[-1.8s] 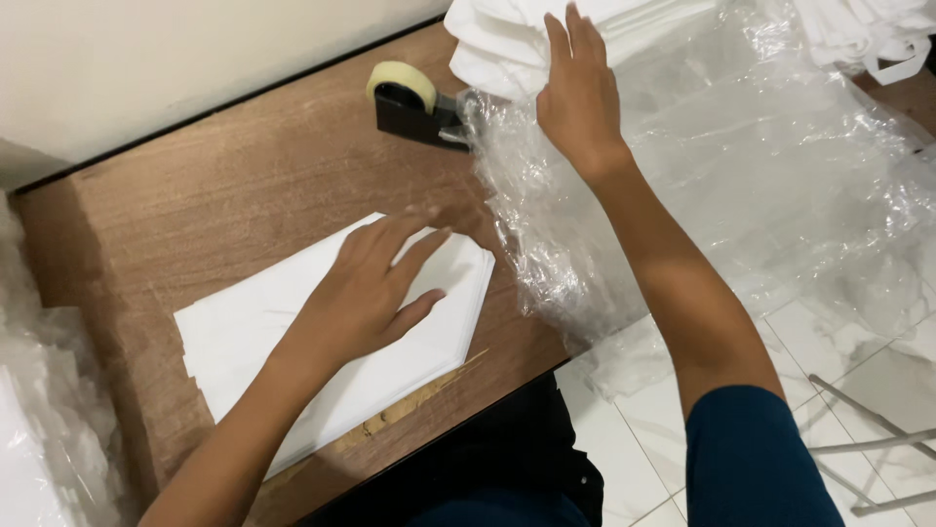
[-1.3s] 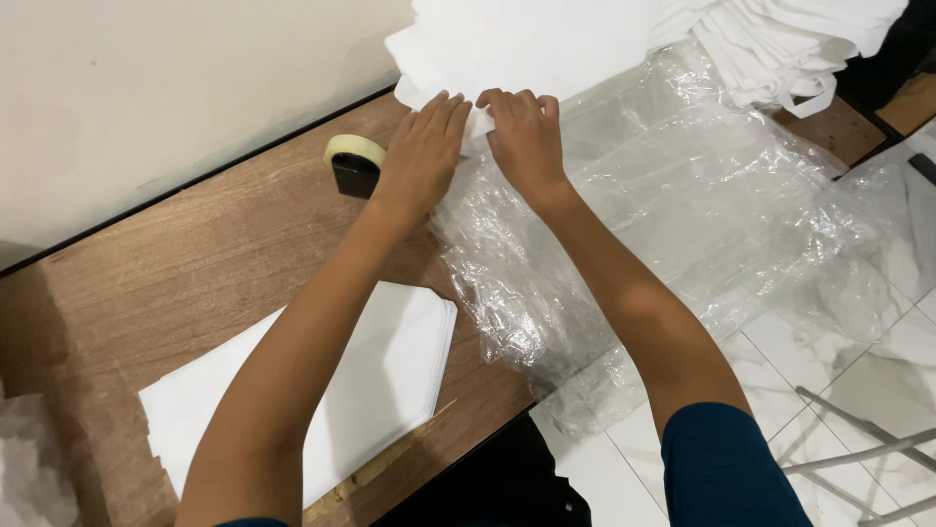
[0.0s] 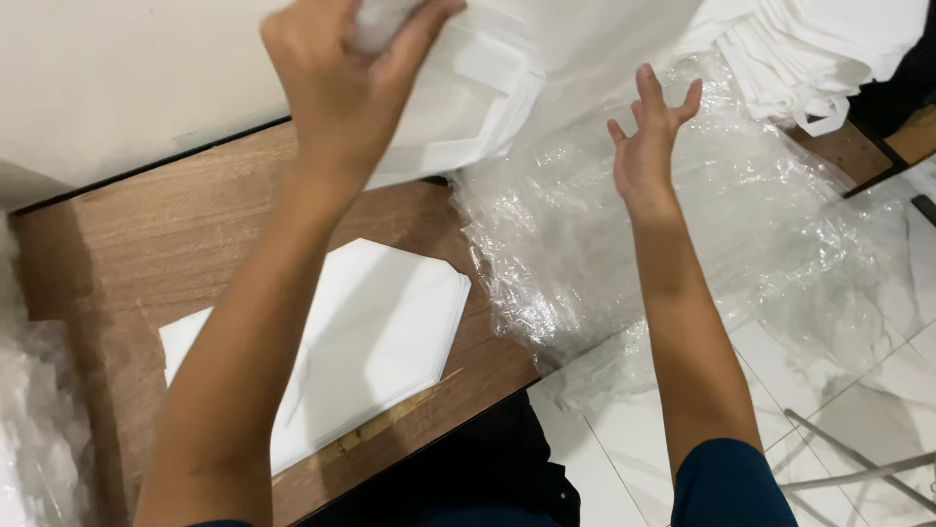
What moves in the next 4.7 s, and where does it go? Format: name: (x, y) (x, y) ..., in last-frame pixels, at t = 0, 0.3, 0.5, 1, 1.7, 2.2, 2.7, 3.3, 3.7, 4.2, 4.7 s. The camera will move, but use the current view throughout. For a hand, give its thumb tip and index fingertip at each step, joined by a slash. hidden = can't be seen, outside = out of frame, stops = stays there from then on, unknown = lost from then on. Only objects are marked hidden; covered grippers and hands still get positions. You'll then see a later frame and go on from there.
white tote bag with handles: (497, 81) (457, 150) (364, 219) (310, 353) (318, 348) (318, 348) (318, 351) (289, 346) (301, 340) (317, 345) (317, 345)
left hand: outside/(374, 31) (242, 153)/(172, 153) (170, 251)/(108, 230) (208, 374)/(128, 347) (316, 371)/(305, 324) (318, 371)/(303, 322) (309, 370)/(289, 317) (122, 421)/(87, 399) (152, 452)/(174, 449) (288, 360)/(272, 317) (297, 364)/(263, 319)
right hand: (644, 72)/(698, 85) (611, 101)/(650, 48) (531, 171)/(557, 110) (414, 328)/(419, 263) (377, 313)/(383, 262) (415, 289)/(430, 239) (436, 264)/(425, 261) (462, 243)/(455, 236) (486, 300)/(438, 298) (292, 346)/(268, 315) (367, 322)/(385, 268)

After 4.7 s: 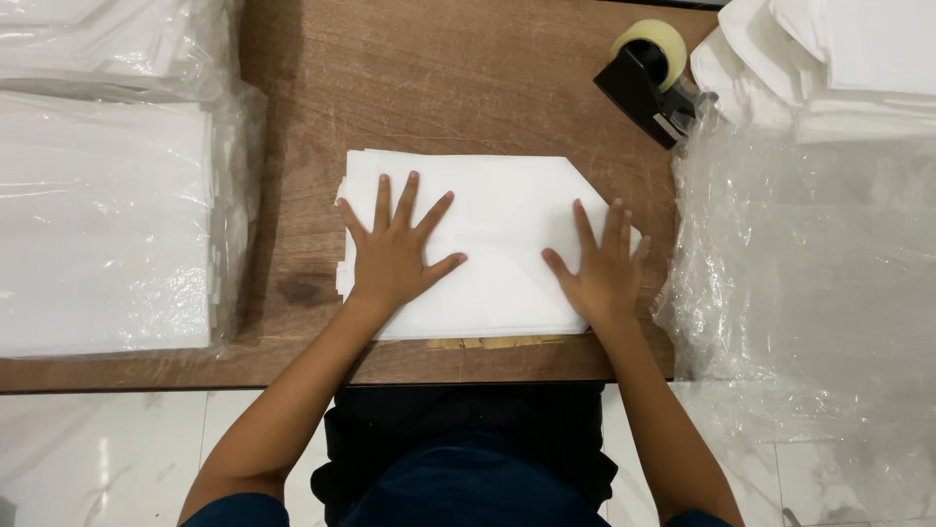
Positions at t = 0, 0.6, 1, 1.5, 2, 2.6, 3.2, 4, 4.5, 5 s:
white tote bag with handles: (488, 243) (488, 243) (488, 243) (488, 243) (481, 276) (603, 162) (518, 253) (488, 256) stops
white tote bag with handles: hidden hidden hidden hidden hidden hidden hidden hidden (927, 79) outside
left hand: (469, 253)/(452, 193) (457, 250)/(443, 195) (455, 250)/(439, 192) (472, 309)/(455, 251) (431, 308)/(435, 287) (452, 375)/(444, 345) (405, 350)/(389, 360) (416, 345)/(410, 290) (428, 362)/(413, 295) (594, 314)/(632, 281)
right hand: (543, 247)/(579, 203) (630, 218)/(664, 177) (816, 114)/(854, 61) (794, 125)/(838, 76) (577, 308)/(565, 290) (867, 154)/(847, 105) (596, 175)/(591, 165) (553, 213)/(557, 176) (755, 115)/(803, 43) (893, 103)/(891, 78)

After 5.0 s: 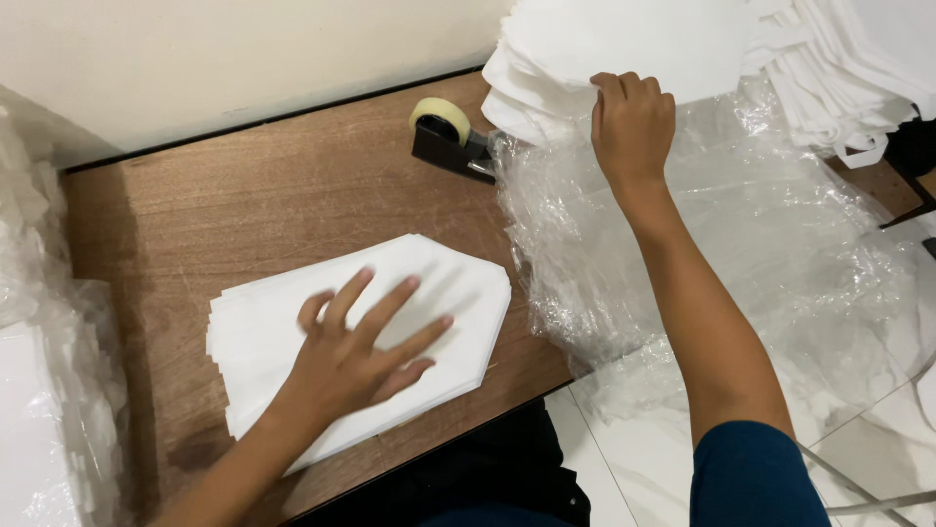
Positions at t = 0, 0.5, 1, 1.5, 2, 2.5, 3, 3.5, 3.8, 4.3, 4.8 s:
white tote bag with handles: (636, 44) (542, 215) (372, 279) (326, 395) (344, 365) (334, 345) (334, 345) (344, 353) (351, 360) (338, 384) (355, 333)
left hand: (437, 359)/(448, 320) (495, 206)/(523, 197) (220, 299)/(208, 318) (191, 446)/(197, 441) (202, 452)/(253, 447) (345, 350)/(325, 309) (349, 354)/(303, 315) (326, 365)/(260, 318) (235, 431)/(188, 394) (153, 493)/(139, 472) (220, 412)/(220, 382)
right hand: (610, 97)/(598, 82) (602, 229)/(639, 194) (540, 246)/(560, 180) (513, 284)/(498, 294) (526, 311)/(504, 322) (344, 362)/(335, 324) (437, 310)/(446, 261) (470, 284)/(464, 262) (486, 288)/(495, 270) (610, 256)/(622, 283) (515, 313)/(485, 328)

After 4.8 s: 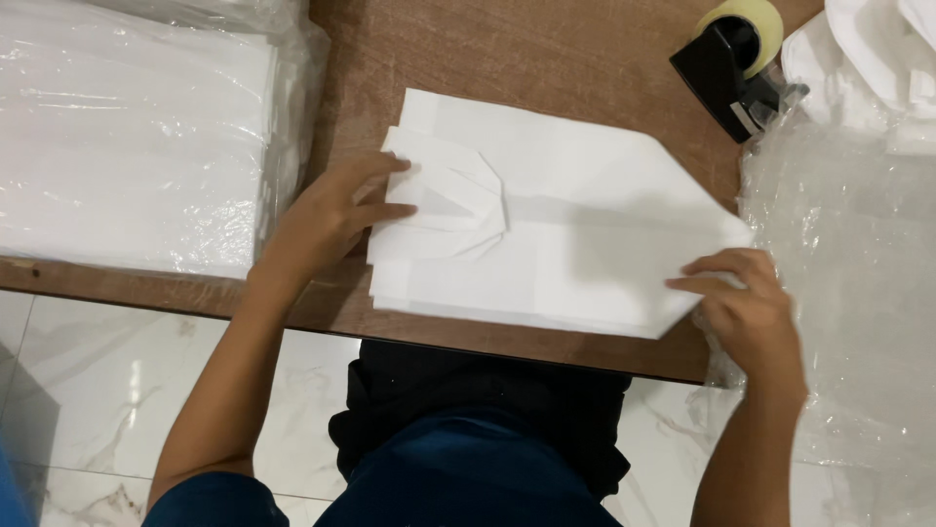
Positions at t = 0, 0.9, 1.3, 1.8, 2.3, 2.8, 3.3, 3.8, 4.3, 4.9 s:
white tote bag with handles: (556, 220) (535, 227) stops
white tote bag with handles: hidden hidden hidden hidden hidden hidden outside outside outside (753, 106)
left hand: (398, 220)/(410, 193) (460, 185)/(419, 124) (439, 111)/(444, 106) (489, 199)/(510, 171) (511, 242)/(513, 188) (501, 229)/(518, 188) (505, 240)/(506, 185) (682, 265)/(725, 223) (829, 51)/(924, 19) (519, 34)/(499, 56)
right hand: (712, 291)/(672, 288) (510, 258)/(524, 202) (444, 316)/(416, 260) (515, 223)/(534, 169) (602, 239)/(658, 195) (607, 242)/(680, 206) (932, 109)/outside outside outside outside/(919, 174)

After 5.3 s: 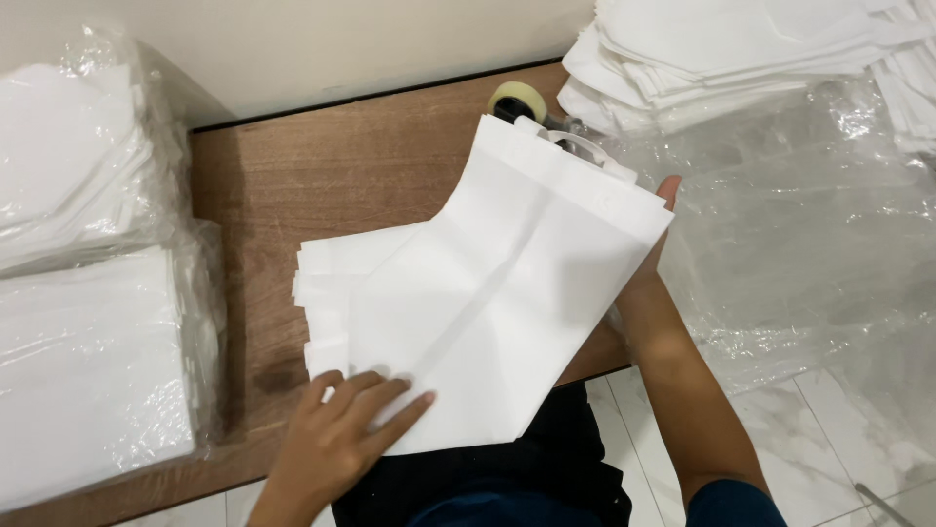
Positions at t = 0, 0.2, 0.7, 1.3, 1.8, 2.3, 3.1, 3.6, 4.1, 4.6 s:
white tote bag with handles: (497, 285) (482, 285) (434, 342) (436, 331) (549, 219) (401, 261) (426, 295) (426, 295) (431, 293) (391, 282)
left hand: (389, 400)/(428, 392) (394, 408)/(431, 377) (425, 355)/(359, 250) (376, 277)/(361, 254) (283, 260)/(306, 239) (209, 294)/(334, 263) (403, 323)/(391, 284) (407, 323)/(391, 284) (393, 328)/(378, 304) (341, 396)/(298, 342)
right hand: (671, 186)/(589, 150) (679, 203)/(567, 171) (510, 294)/(516, 253) (547, 310)/(529, 224) (616, 234)/(643, 178) (460, 318)/(395, 297) (474, 308)/(486, 262) (500, 294)/(528, 240) (556, 247)/(550, 241) (569, 277)/(555, 314)

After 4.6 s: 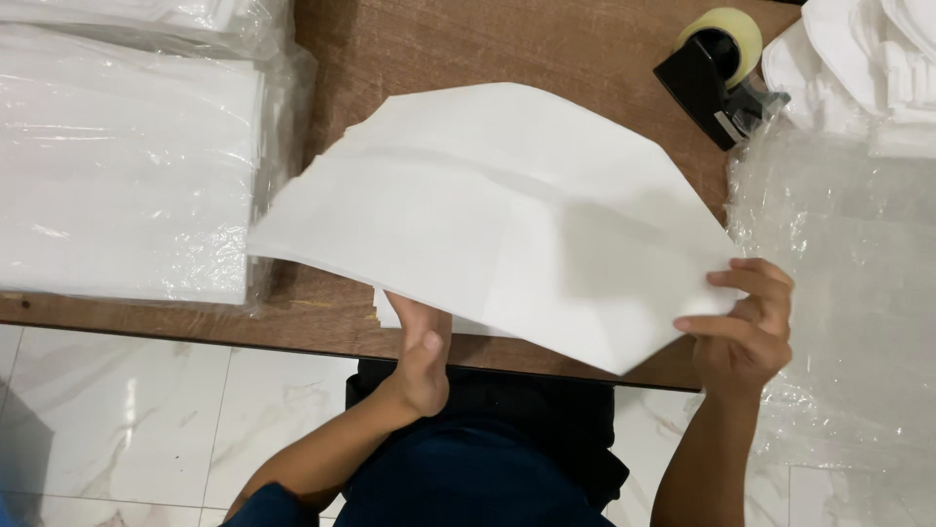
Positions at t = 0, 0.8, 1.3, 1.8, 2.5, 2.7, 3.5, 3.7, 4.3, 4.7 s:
stack of flat white tote bags: (490, 315) (490, 315) (490, 315) (490, 315) (490, 315) (490, 315) (490, 315) (490, 315) (490, 315) (537, 228)
white tote bag with handles: (519, 220) (530, 217) (530, 217) (545, 210) (539, 226) (541, 229) (530, 232) (536, 230) (536, 230) (516, 225)
left hand: (436, 331)/(397, 247) (512, 236)/(494, 171) (519, 297)/(500, 202) (444, 297)/(441, 235) (302, 169)/(297, 168) (341, 105)/(334, 43) (452, 218)/(440, 175) (454, 216)/(442, 172) (510, 318)/(522, 253) (470, 318)/(496, 260)
right hand: (720, 294)/(682, 325) (525, 249)/(531, 206) (605, 245)/(655, 208) (692, 236)/(747, 214) (773, 295)/(798, 292) (718, 253)/(739, 238) (637, 260)/(690, 225) (641, 260)/(672, 225) (623, 293)/(655, 240) (637, 266)/(679, 231)

